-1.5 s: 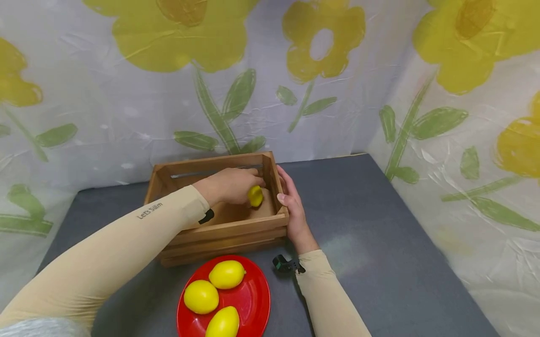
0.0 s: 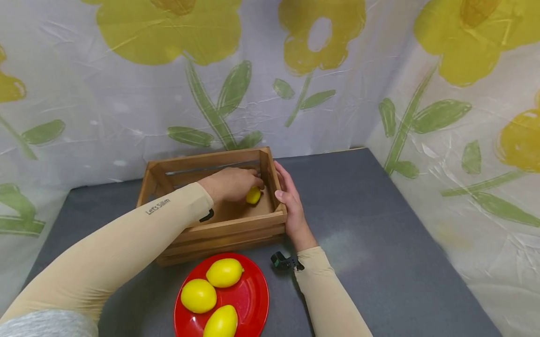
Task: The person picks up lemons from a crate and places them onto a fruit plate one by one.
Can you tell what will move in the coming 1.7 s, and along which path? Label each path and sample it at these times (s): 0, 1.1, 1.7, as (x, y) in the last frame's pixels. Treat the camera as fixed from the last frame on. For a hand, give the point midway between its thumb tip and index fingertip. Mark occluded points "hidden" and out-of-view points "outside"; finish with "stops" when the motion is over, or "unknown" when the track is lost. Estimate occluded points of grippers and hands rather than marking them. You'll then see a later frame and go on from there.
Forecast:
yellow lemon: (253, 195) (247, 188) (237, 192)
left hand: (250, 193) (246, 189) (237, 196)

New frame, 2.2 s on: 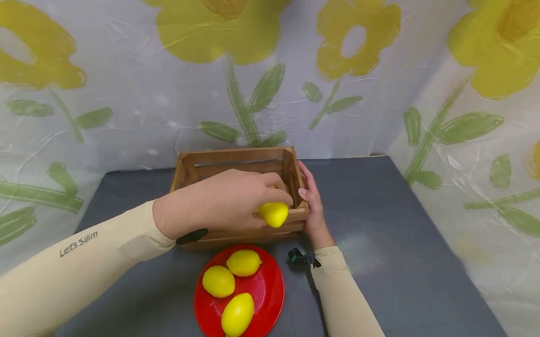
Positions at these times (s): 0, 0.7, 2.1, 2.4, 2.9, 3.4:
yellow lemon: (273, 213) (270, 268) (270, 291) (268, 291) (268, 293) (263, 289)
left hand: (271, 216) (267, 274) (265, 301) (261, 304) (259, 304) (261, 291)

